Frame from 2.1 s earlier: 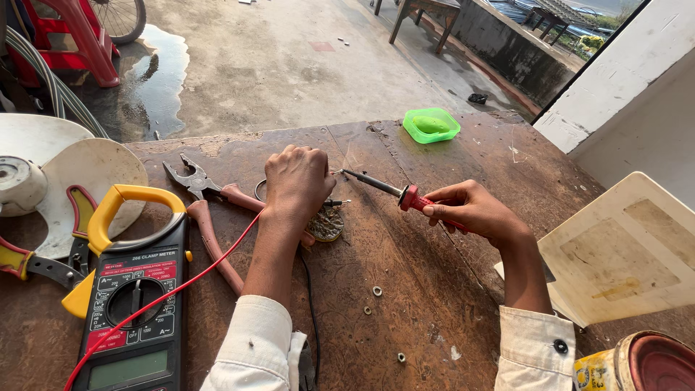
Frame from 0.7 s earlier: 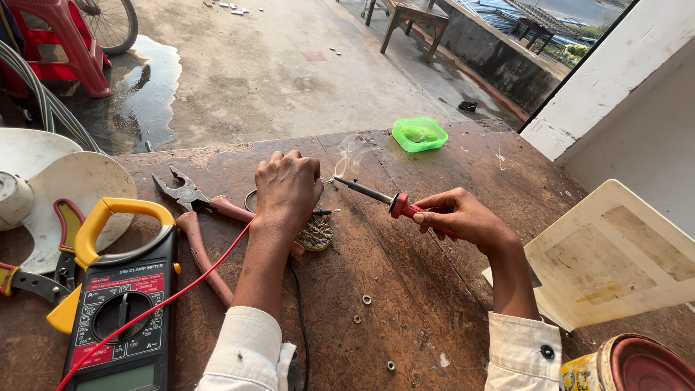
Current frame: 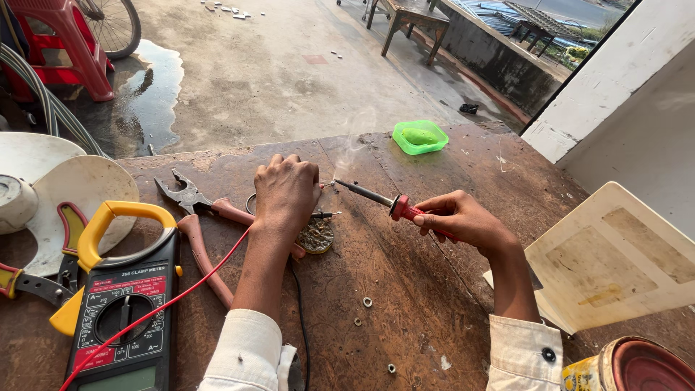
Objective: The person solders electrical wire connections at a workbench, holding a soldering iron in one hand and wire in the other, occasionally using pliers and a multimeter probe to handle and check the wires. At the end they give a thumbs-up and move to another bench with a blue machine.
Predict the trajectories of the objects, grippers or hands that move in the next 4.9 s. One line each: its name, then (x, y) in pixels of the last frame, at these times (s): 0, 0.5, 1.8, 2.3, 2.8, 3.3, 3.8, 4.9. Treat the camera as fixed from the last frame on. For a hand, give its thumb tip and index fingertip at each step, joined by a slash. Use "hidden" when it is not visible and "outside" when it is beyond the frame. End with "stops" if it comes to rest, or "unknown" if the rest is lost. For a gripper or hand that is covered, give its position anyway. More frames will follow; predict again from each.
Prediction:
small box of solder wire: hidden hidden hidden (320, 208) (346, 205) (310, 221) (241, 212) (222, 217)
left hand: (318, 186)/(313, 184) (317, 188)/(312, 184) (315, 179)/(310, 178) (344, 177)/(336, 186) (362, 162)/(358, 184) (344, 205)/(332, 210) (270, 186)/(268, 186) (250, 197)/(246, 196)
right hand: (416, 220)/(410, 215) (414, 222)/(409, 217) (418, 215)/(413, 214) (414, 214)/(428, 200) (366, 190)/(360, 180) (407, 168)/(403, 174) (400, 204)/(426, 186) (402, 225)/(403, 220)

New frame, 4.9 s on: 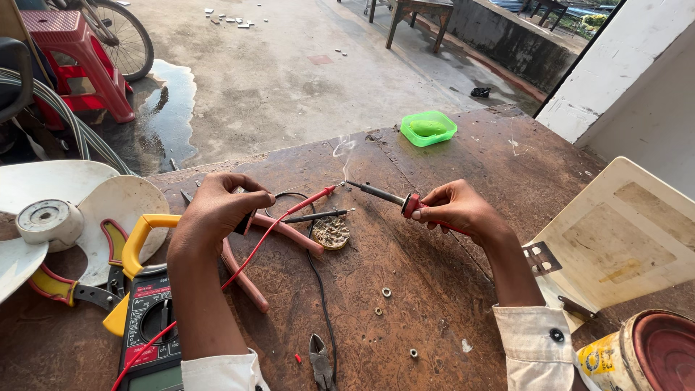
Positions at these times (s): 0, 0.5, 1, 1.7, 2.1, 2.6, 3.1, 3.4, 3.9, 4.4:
small box of solder wire: (244, 222) (249, 220) (253, 220) (253, 220) (258, 219) (265, 219) hidden hidden hidden hidden
left hand: (269, 201)/(265, 200) (274, 198)/(269, 196) (278, 198)/(273, 195) (278, 196)/(273, 194) (281, 198)/(276, 195) (289, 198)/(284, 195) (302, 203)/(297, 193) (311, 201)/(305, 191) (318, 198)/(312, 188) (332, 193)/(322, 186)

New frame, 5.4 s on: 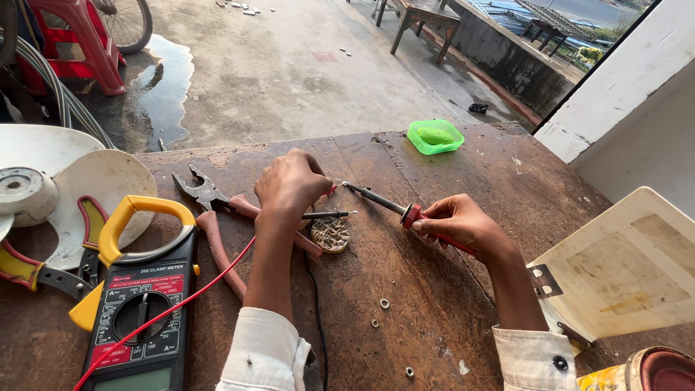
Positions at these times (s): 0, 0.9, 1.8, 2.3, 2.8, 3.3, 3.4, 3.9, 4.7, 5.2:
red-handled soldering iron: (413, 216) (411, 215) (414, 209) (411, 208) (414, 204) (413, 201) (414, 199) (413, 197) (438, 172) (435, 178)
left hand: (324, 188)/(319, 180) (279, 171)/(255, 150) (308, 197)/(308, 191) stops
right hand: (416, 227)/(418, 225) (415, 226)/(418, 223) (419, 224)/(419, 219) (415, 224)/(418, 219) (419, 219)/(422, 214) (418, 217)/(421, 211) (418, 214)/(420, 208) (415, 210)/(417, 204) (434, 187)/(440, 182) (432, 191)/(438, 187)

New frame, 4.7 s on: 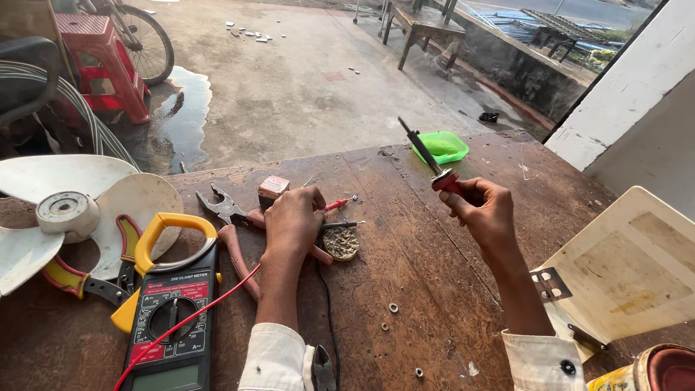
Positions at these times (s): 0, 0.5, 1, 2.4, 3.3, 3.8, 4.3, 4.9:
red-handled soldering iron: (445, 181) (443, 187) (429, 201) (431, 200) (440, 204) (446, 211) (454, 224) (451, 227)
red multimeter probe: (333, 205) (332, 205) (332, 205) (334, 206) (361, 212) stops
small metal nut: (355, 198) (355, 198) (355, 198) (355, 198) (386, 208) (380, 203) stops
left hand: (322, 214)/(319, 206) (319, 214)/(318, 204) (319, 215)/(318, 206) (323, 214)/(321, 205) (353, 219)/(349, 212) stops
right hand: (442, 196)/(448, 190) (441, 200)/(447, 196) (429, 214)/(439, 204) (431, 212)/(437, 205) (443, 218)/(450, 208) (450, 224)/(454, 219) (463, 235)/(461, 229) (461, 237)/(465, 232)

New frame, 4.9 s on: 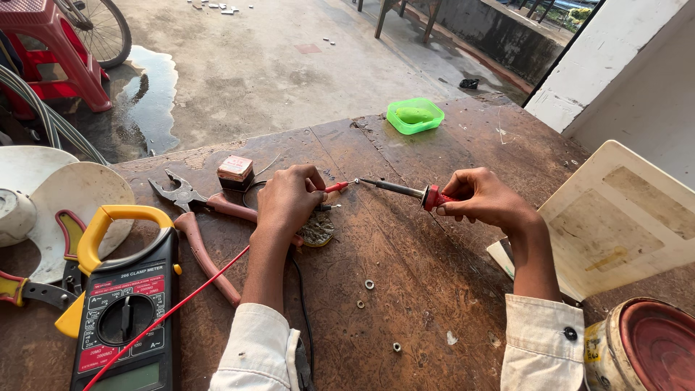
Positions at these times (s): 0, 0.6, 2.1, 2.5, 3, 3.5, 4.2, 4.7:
red-handled soldering iron: (431, 198) (432, 195) (429, 183) (416, 182) (411, 184) stops
red multimeter probe: (333, 188) (335, 188) (328, 175) (325, 170) (323, 168) (322, 163) (328, 157) (354, 161)
small metal nut: (356, 180) (358, 181) (357, 161) (353, 150) (351, 144) (349, 132) (351, 110) (375, 108)
left hand: (326, 198)/(320, 191) (326, 197)/(320, 191) (319, 186)/(314, 179) (317, 181)/(312, 176) (309, 177)/(312, 175) (314, 168)/(317, 167) (322, 168)/(325, 162) (351, 171)/(358, 160)
right hand: (441, 207)/(445, 201) (442, 205)/(444, 199) (434, 196)/(442, 190) (420, 194)/(429, 187) (410, 197)/(425, 178) (401, 170)/(410, 164) (365, 189)/(366, 180) (330, 221)/(324, 221)

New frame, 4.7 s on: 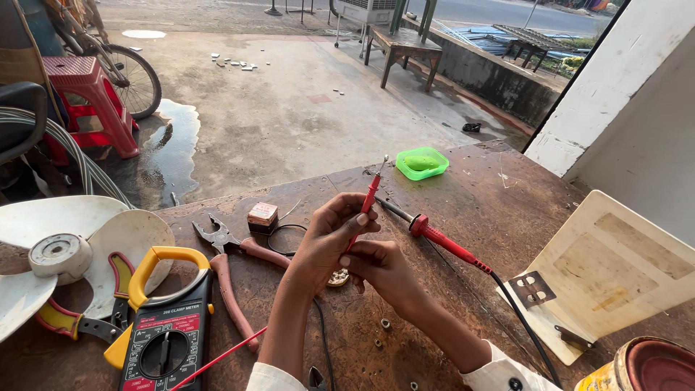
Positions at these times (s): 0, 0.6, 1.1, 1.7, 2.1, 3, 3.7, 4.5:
red multimeter probe: (367, 204) (364, 209) (368, 213) (367, 213) (368, 213) (367, 216) (361, 212) (353, 204)
small metal nut: (386, 157) (380, 165) (384, 173) (381, 172) (384, 173) hidden hidden (351, 159)
left hand: (365, 214)/(371, 204) (361, 217)/(370, 208) (361, 221)/(375, 214) (363, 222)/(374, 215) (365, 224)/(372, 214) (365, 229)/(367, 213) (360, 221)/(364, 209) (359, 216)/(355, 201)

